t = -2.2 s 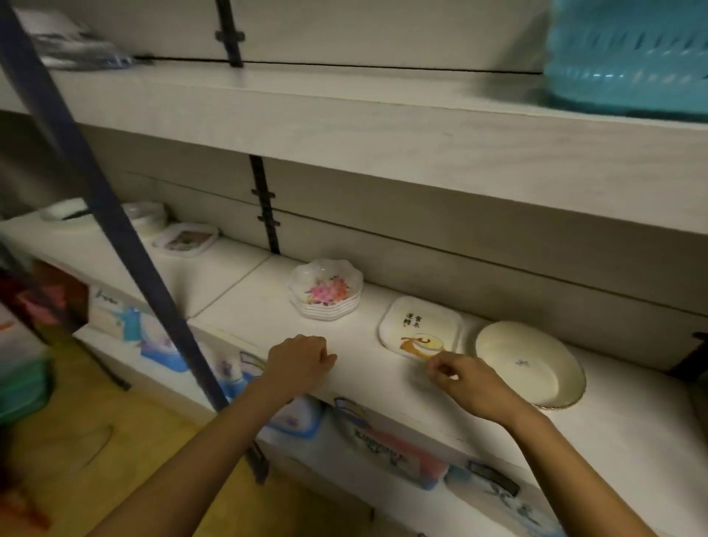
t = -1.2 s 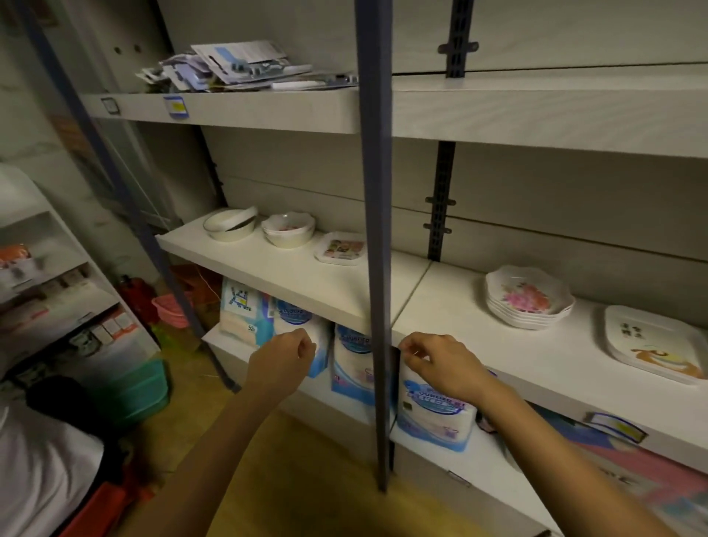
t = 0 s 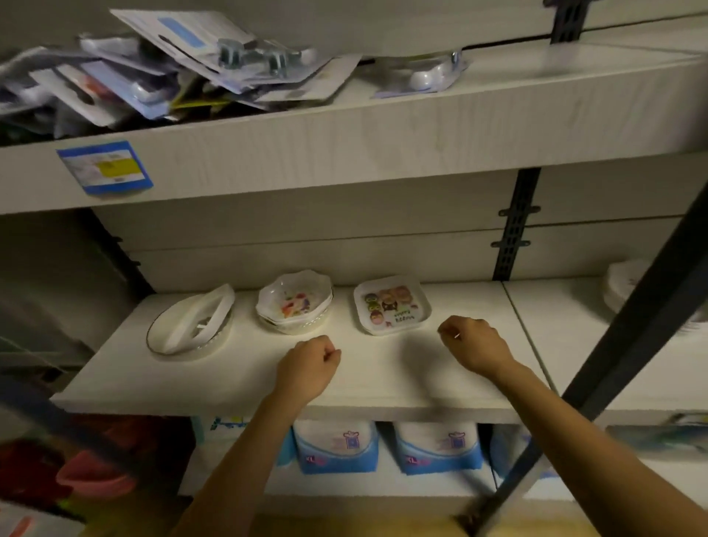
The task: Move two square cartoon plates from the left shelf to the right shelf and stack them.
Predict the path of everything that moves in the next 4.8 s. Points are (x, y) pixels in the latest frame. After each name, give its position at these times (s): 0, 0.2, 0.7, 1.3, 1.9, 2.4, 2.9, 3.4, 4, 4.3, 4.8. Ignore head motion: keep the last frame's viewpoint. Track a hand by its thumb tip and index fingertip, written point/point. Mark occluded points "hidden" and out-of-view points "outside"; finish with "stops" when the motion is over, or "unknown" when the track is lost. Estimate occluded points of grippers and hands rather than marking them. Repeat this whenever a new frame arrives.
square owl Happy Easter plate: (392, 304) (392, 304) (392, 305) (416, 302) (471, 331) (483, 386) (614, 504) outside outside outside outside
square giraffe cartoon plate: hidden hidden hidden (364, 304) (382, 305) (378, 332) (426, 403) (621, 513) outside outside outside
left hand: (337, 346)/(331, 358) (332, 329)/(328, 337) (314, 325)/(310, 336) (343, 320)/(337, 331) (354, 325)/(352, 318) (337, 332)/(341, 329) (375, 401)/(382, 392) (570, 520)/(569, 500) outside outside outside
right hand: (443, 331)/(440, 331) (442, 317)/(438, 331) (421, 310)/(431, 308) (452, 303)/(455, 319) (511, 347)/(509, 364) (535, 417)/(533, 447) outside outside outside outside outside

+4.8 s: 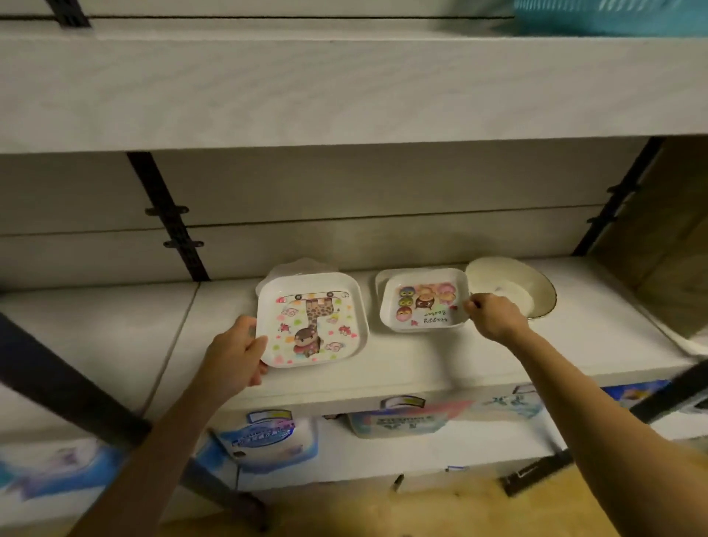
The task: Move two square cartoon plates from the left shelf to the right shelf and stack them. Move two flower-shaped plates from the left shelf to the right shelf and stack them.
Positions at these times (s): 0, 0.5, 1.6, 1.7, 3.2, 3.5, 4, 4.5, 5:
square giraffe cartoon plate: (311, 319) (336, 302) (411, 291) stops
left hand: (264, 335)/(264, 326) (301, 319)/(296, 316) (377, 287)/(365, 298) (372, 296)/(363, 313) outside outside outside outside outside
right hand: (467, 298)/(467, 309) (454, 292)/(457, 294) (489, 294)/(484, 301) (473, 293)/(474, 302) outside outside outside outside outside

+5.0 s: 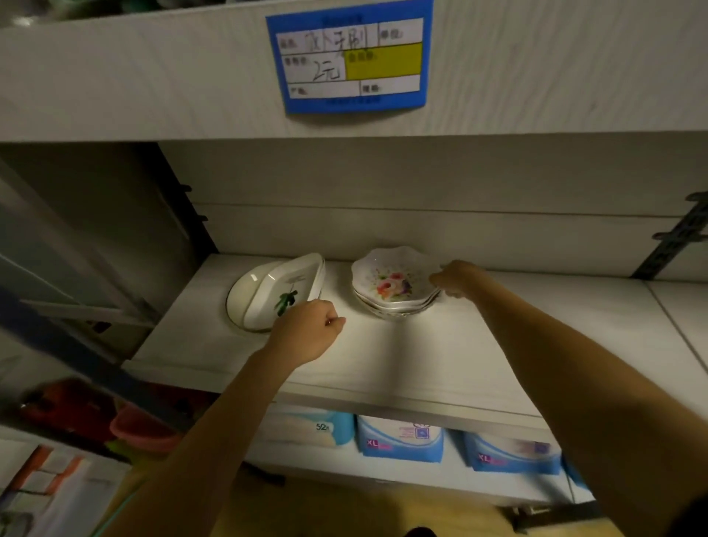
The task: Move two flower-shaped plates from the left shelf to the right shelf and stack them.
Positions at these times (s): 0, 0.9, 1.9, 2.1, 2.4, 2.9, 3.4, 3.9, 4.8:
flower-shaped plate with multicolor bouquet: (395, 278) (513, 312) (700, 456) outside outside hidden outside outside outside
flower-shaped plate with pink peonies: hidden (396, 282) (482, 319) (543, 355) (678, 454) outside outside outside outside
left hand: (343, 313)/(335, 325) (365, 289)/(353, 293) (432, 313)/(428, 337) (497, 347)/(492, 380) (677, 472)/(664, 521) outside outside outside outside
right hand: (431, 281)/(438, 288) (573, 333)/(563, 363) outside outside outside unknown

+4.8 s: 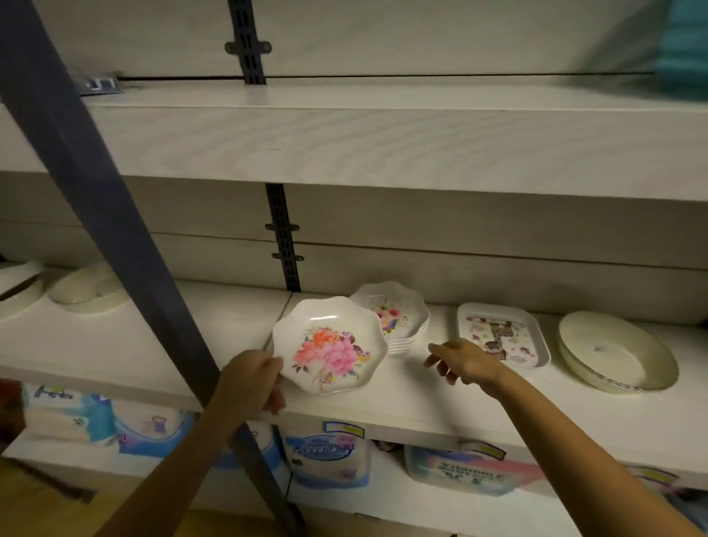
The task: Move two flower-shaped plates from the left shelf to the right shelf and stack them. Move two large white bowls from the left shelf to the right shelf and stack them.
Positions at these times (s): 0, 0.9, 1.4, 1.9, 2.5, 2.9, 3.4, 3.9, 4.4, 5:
flower-shaped plate with pink peonies: (330, 345) (384, 310) stops
large white bowl: (90, 287) (90, 287) (90, 287) (90, 287) (90, 287) (90, 287) (90, 287) (90, 287) (73, 275) (92, 298)
large white bowl: hidden hidden hidden hidden hidden hidden hidden hidden (38, 293) (63, 280)
left hand: (279, 355)/(281, 384) (349, 321)/(338, 330) (279, 368)/(265, 383) (99, 428)/(81, 453) outside outside outside outside (14, 303)/(7, 317) (52, 300)/(42, 306)
right hand: (431, 341)/(425, 368) (455, 354)/(447, 373) (354, 359)/(354, 365) (215, 400)/(224, 401) (39, 403)/(69, 396) (30, 351)/(61, 349) (84, 293)/(109, 306) (102, 292)/(111, 299) (98, 274)/(80, 282) (116, 313)/(94, 327)

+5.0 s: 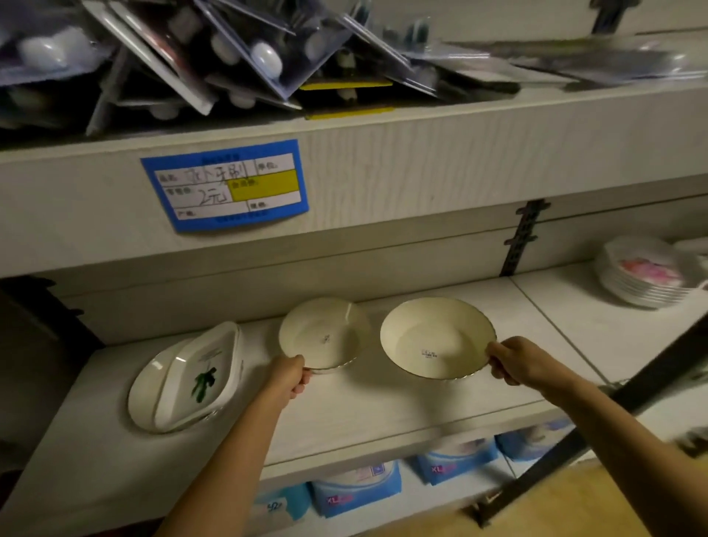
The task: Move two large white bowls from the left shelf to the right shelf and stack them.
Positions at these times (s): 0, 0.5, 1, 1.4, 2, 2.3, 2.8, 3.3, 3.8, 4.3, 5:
large white bowl: (438, 338) (501, 369) outside outside outside outside outside outside outside outside hidden
large white bowl: (324, 334) (370, 338) (528, 402) outside outside outside outside outside outside outside outside
left hand: (299, 366)/(310, 377) (325, 355)/(327, 376) (462, 397)/(465, 429) (645, 451)/(665, 494) outside outside outside outside outside outside outside
right hand: (485, 344)/(488, 367) (558, 392)/(558, 423) outside outside outside outside outside outside outside outside outside

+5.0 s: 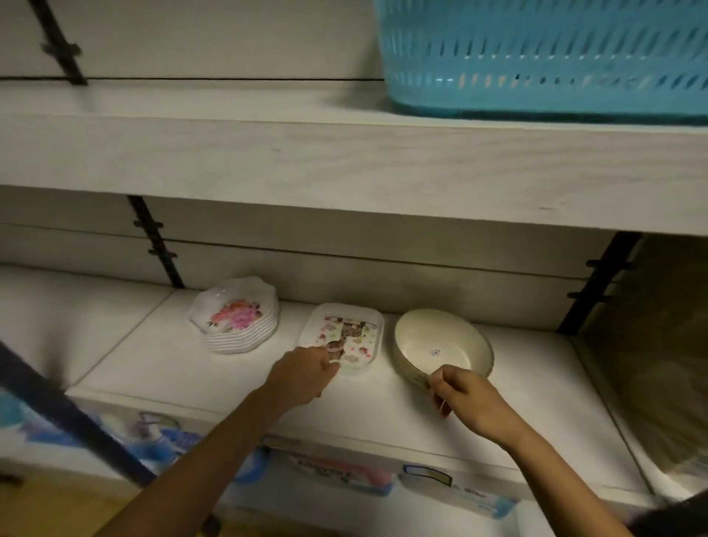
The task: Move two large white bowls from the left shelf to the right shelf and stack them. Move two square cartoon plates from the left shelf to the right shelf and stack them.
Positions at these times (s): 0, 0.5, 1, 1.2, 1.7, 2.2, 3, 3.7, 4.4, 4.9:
left hand: (339, 357)/(328, 372) (145, 395)/(138, 403) outside outside outside outside outside outside outside outside
right hand: (430, 374)/(428, 397) (246, 383)/(251, 394) outside outside outside outside outside outside outside outside

